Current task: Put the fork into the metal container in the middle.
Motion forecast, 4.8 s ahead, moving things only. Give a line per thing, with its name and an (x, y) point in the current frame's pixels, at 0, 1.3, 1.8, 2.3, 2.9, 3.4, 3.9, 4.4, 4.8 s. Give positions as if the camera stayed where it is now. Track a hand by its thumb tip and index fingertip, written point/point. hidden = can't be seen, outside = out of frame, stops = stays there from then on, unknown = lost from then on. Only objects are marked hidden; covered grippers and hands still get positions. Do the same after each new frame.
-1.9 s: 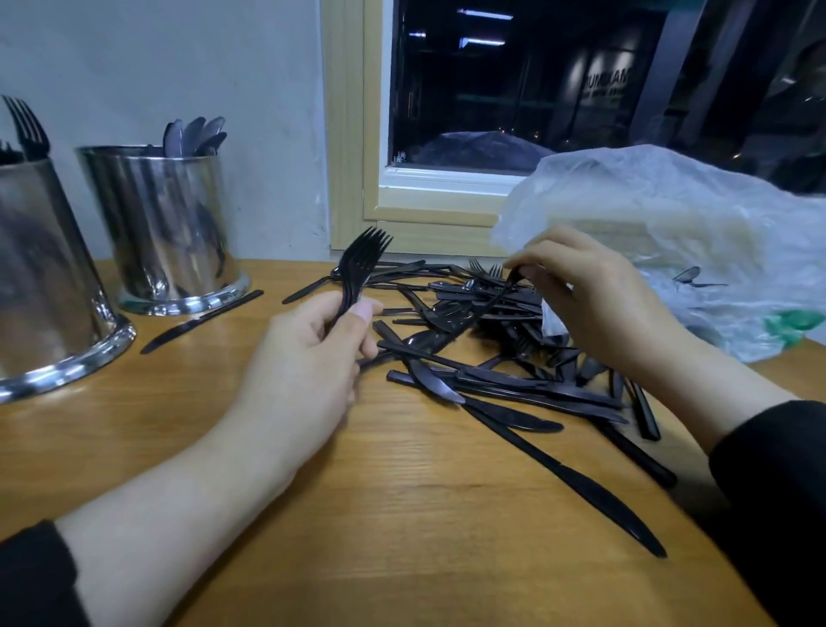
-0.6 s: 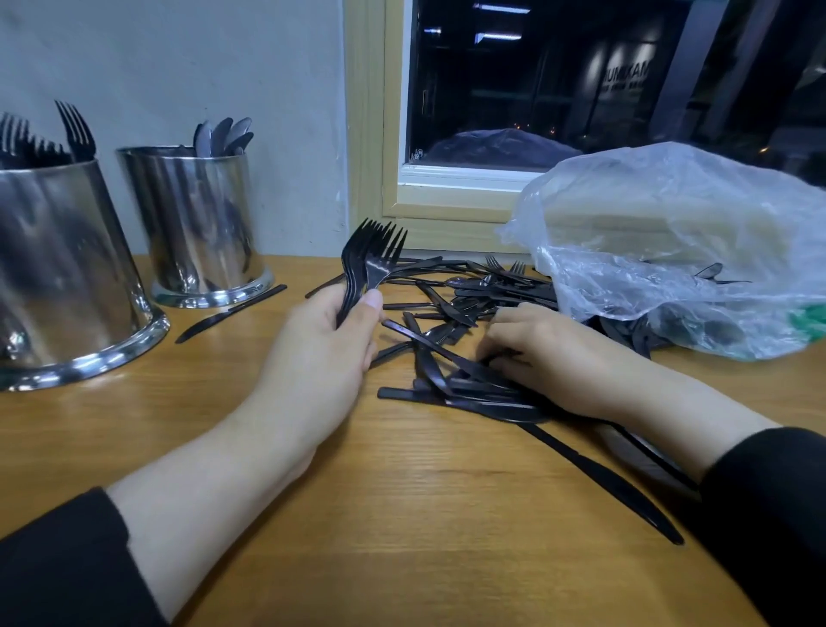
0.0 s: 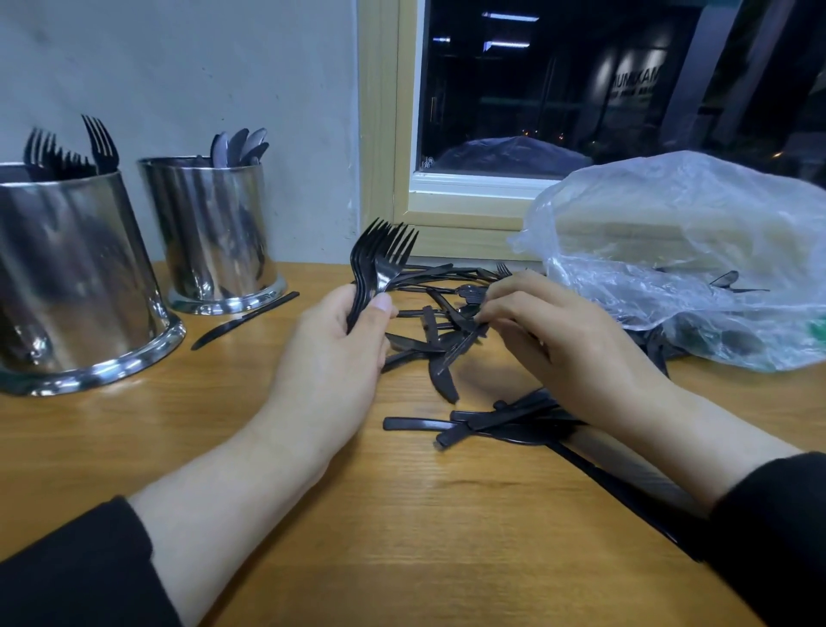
bunch of black plastic forks: (373, 274) (467, 306) (478, 308) (478, 308) (471, 306) (421, 288) (401, 299) (383, 287) (394, 281)
clear plastic bag: (684, 252) (768, 232) (775, 241) (768, 241) (729, 257) stops
pile of black plastic cutlery: (465, 297) (465, 297) (465, 297) (465, 297) (555, 316) (512, 322) stops
black plastic fork: hidden hidden hidden hidden (515, 387) (435, 414) (435, 414) (446, 377) (451, 360)
left hand: (382, 292)/(393, 322) (482, 323)/(497, 351) (486, 321)/(504, 347) (485, 324)/(503, 351) (481, 326)/(496, 355) (429, 304)/(428, 339) (408, 317)/(403, 349) (395, 309)/(388, 352) (404, 310)/(426, 337)
right hand: (501, 318)/(485, 318) (661, 305)/(678, 312) (698, 308)/(706, 275) (672, 336)/(645, 302) (587, 350)/(570, 344) (577, 286)/(573, 291) (470, 359)/(452, 344) (490, 308)/(480, 290) (506, 283)/(499, 264)

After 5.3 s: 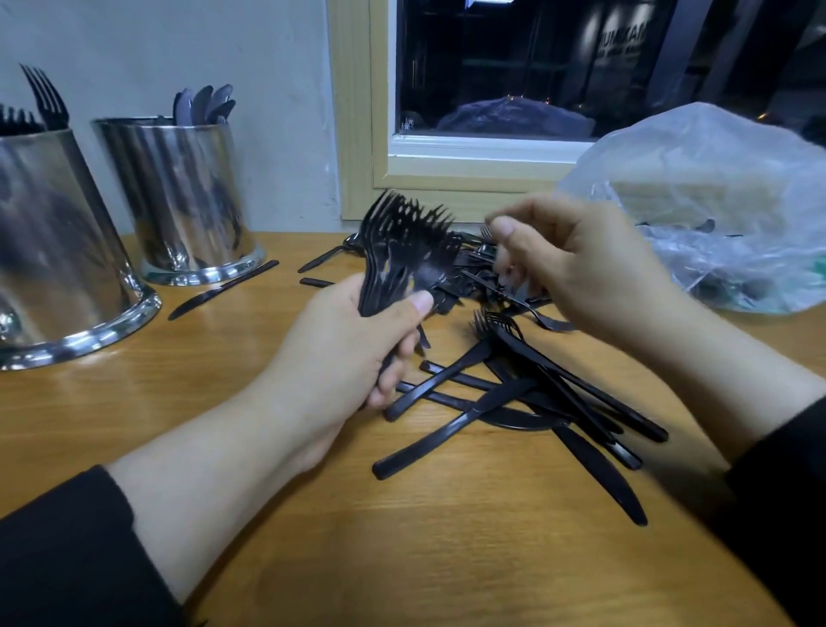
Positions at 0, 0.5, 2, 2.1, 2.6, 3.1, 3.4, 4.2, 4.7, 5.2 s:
bunch of black plastic forks: (394, 265) (385, 261) (374, 260) (372, 256) (417, 264) (384, 256) (372, 247) (339, 214) (311, 232) (319, 238)
black plastic fork: hidden hidden (548, 376) (550, 358) (445, 309) (413, 262) (403, 256) hidden hidden hidden
black plastic fork: (519, 304) (519, 304) (519, 304) (519, 304) (519, 304) (518, 301) (516, 295) (432, 291) hidden hidden
black plastic fork: (516, 381) (516, 381) (516, 381) (516, 381) (516, 381) (516, 381) (516, 381) (516, 381) (516, 381) (502, 361)
black plastic knife: (578, 384) (580, 362) (631, 413) stops
left hand: (427, 296)/(414, 314) (417, 291)/(397, 319) (417, 281)/(406, 317) (408, 274)/(415, 305) (446, 292)/(455, 304) (425, 288)/(401, 326) (414, 279)/(392, 320) (370, 236)/(385, 260) (352, 261)/(356, 271) (361, 267)/(364, 278)
right hand: (495, 226)/(487, 237) (510, 316)/(512, 323) (511, 318)/(518, 324) (523, 283)/(526, 292) (499, 237)/(502, 243) (547, 311)/(561, 312) (539, 331)/(539, 314) (483, 279)/(456, 277) (472, 297)/(468, 273) (464, 319)/(453, 302)

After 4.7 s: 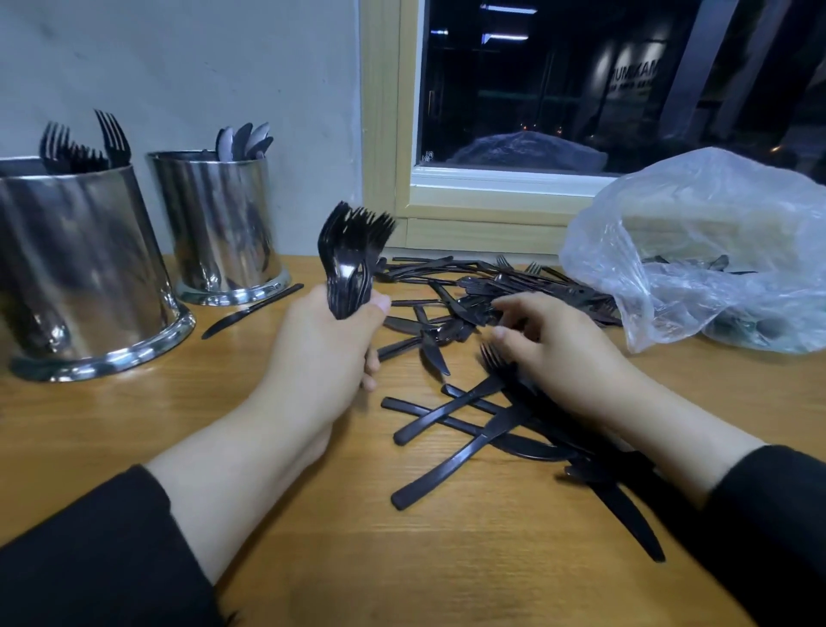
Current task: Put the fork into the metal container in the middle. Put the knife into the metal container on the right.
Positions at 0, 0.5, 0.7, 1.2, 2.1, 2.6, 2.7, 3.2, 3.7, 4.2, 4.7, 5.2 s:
bunch of black plastic forks: (350, 266) (358, 272) (360, 271) (372, 273) (471, 343) (340, 264) (306, 244) (69, 101) (24, 67) (40, 159) stops
black plastic fork: (523, 398) (521, 391) (535, 358) (498, 311) hidden hidden hidden hidden hidden hidden hidden hidden
black plastic knife: (465, 454) (465, 454) (465, 454) (465, 454) (465, 454) (465, 454) (465, 454) (465, 454) (465, 454) (465, 454) (465, 454) (547, 527)
black plastic knife: (607, 471) (607, 471) (607, 471) (607, 471) (607, 471) (607, 471) (607, 471) (607, 471) (607, 471) (607, 471) (607, 471) (706, 522)
black plastic knife: (449, 407) (449, 407) (497, 398) (526, 429) stops
left hand: (381, 291)/(383, 300) (389, 297)/(391, 306) (395, 293)/(390, 317) (402, 295)/(414, 309) (499, 400)/(495, 416) unknown
right hand: (490, 327)/(487, 303) (482, 347)/(471, 330) (508, 297)/(500, 283) (553, 237)/(550, 221) (456, 302)/(455, 303) unknown

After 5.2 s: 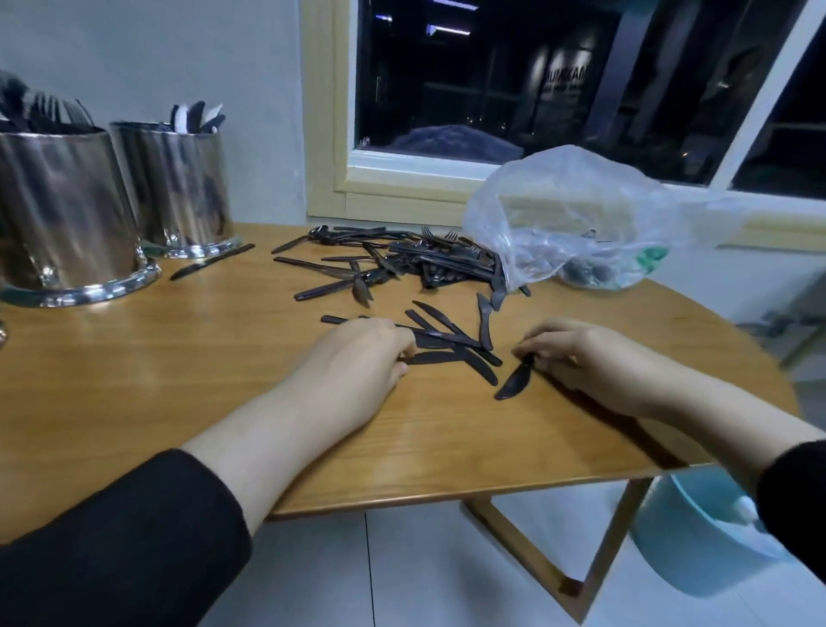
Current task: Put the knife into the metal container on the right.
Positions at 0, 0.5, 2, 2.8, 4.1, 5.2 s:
bunch of black plastic knives: hidden hidden (343, 269) (399, 223) (384, 239) (380, 232)
black plastic knife: (419, 359) (409, 363) (346, 269) hidden hidden hidden
black plastic knife: (458, 332) (458, 332) (458, 332) (458, 332) (458, 332) (459, 284)
left hand: (405, 358)/(410, 351) (405, 358)/(401, 361) (344, 282)/(372, 294) (394, 233)/(402, 257) (385, 250)/(388, 266) (382, 243)/(392, 264)
right hand: (539, 364)/(512, 354) (534, 376)/(534, 374) (463, 324)/(479, 317) (447, 336)/(457, 325) (440, 313)/(442, 305) (459, 277)/(442, 252)

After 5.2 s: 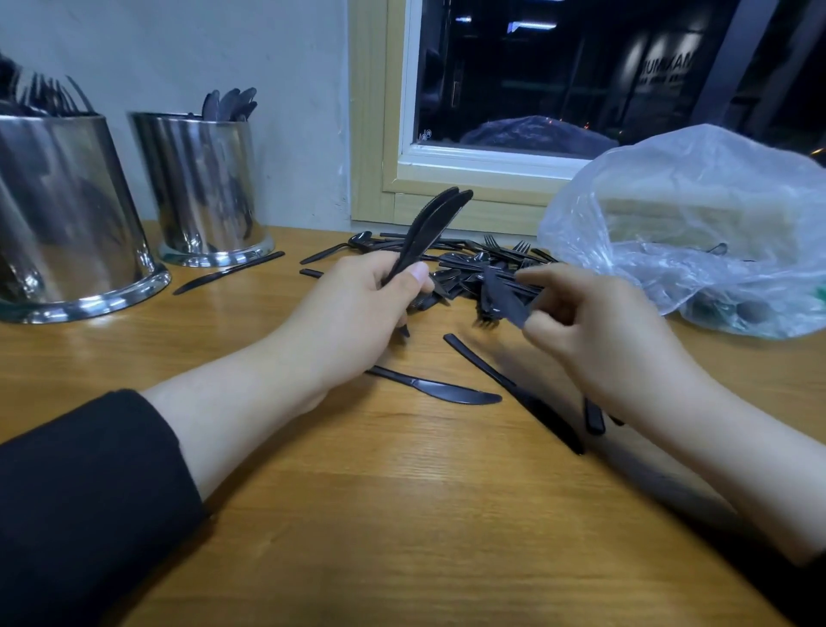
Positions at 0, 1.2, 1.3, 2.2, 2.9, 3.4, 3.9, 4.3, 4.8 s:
bunch of black plastic knives: (416, 246) (413, 223) (413, 224) (434, 255) (458, 284) (437, 262) (405, 238) (386, 233) (438, 241)
black plastic knife: (423, 385) (405, 389) (406, 387) hidden hidden hidden hidden hidden hidden
black plastic knife: (516, 392) (516, 392) (516, 392) (515, 393) (506, 313) (448, 276) hidden hidden hidden
black plastic knife: (591, 403) (591, 403) (591, 403) (591, 403) (591, 403) (561, 353) (497, 379) (505, 320) (460, 313)
left hand: (418, 261)/(432, 291) (422, 248)/(423, 286) (422, 246)/(423, 286) (437, 280)/(408, 310) (466, 318)/(439, 344) (439, 294)/(428, 321) (418, 264)/(412, 290) (426, 254)/(418, 300) (464, 261)/(465, 298)
right hand: (531, 313)/(508, 276) (447, 403)/(449, 395) (449, 402)/(457, 395) (513, 412)/(549, 400) (532, 293)/(546, 298) (555, 383)/(565, 385) (527, 394)/(547, 393) (519, 335)/(535, 352) (494, 303)/(492, 304)

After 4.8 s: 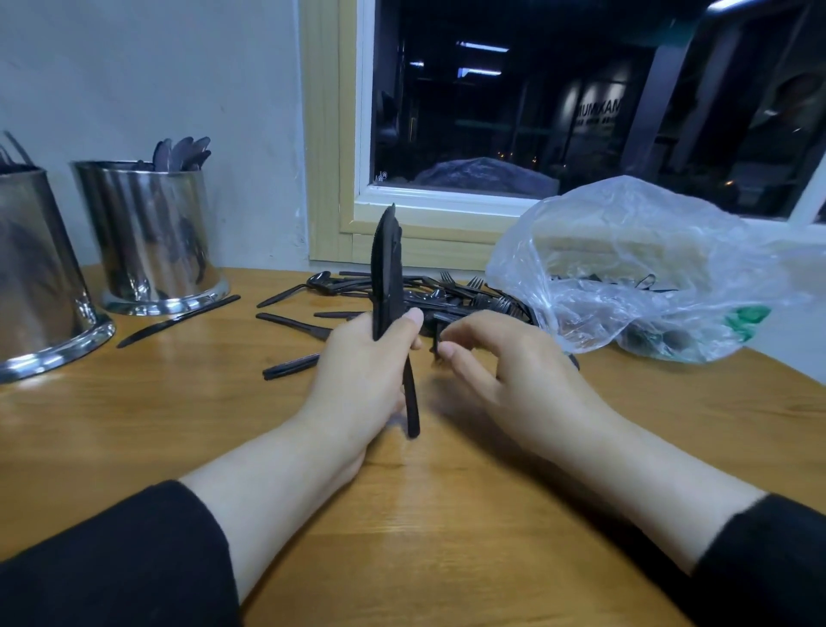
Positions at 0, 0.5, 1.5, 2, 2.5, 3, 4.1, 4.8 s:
bunch of black plastic knives: (388, 291) (381, 289) (280, 271) (251, 253) (252, 259) (231, 259) (194, 247) (160, 223)
pile of black plastic cutlery: (458, 301) (458, 301) (379, 340) (378, 339) (376, 336) (345, 334) (355, 349) (355, 349)
black plastic knife: (407, 368) (393, 344) hidden hidden hidden hidden hidden hidden
left hand: (414, 309)/(416, 344) (412, 300)/(410, 350) (300, 283)/(317, 319) (267, 262)/(292, 300) (266, 266)/(283, 310) (241, 266)/(265, 304) (199, 251)/(224, 294) (168, 229)/(183, 279)
right hand: (444, 348)/(443, 348) (565, 313)/(572, 306) (404, 341)/(407, 328) (456, 281)/(475, 289) (431, 280)/(441, 305) (370, 262)/(374, 274) (299, 264)/(305, 262) (251, 297)/(266, 303)

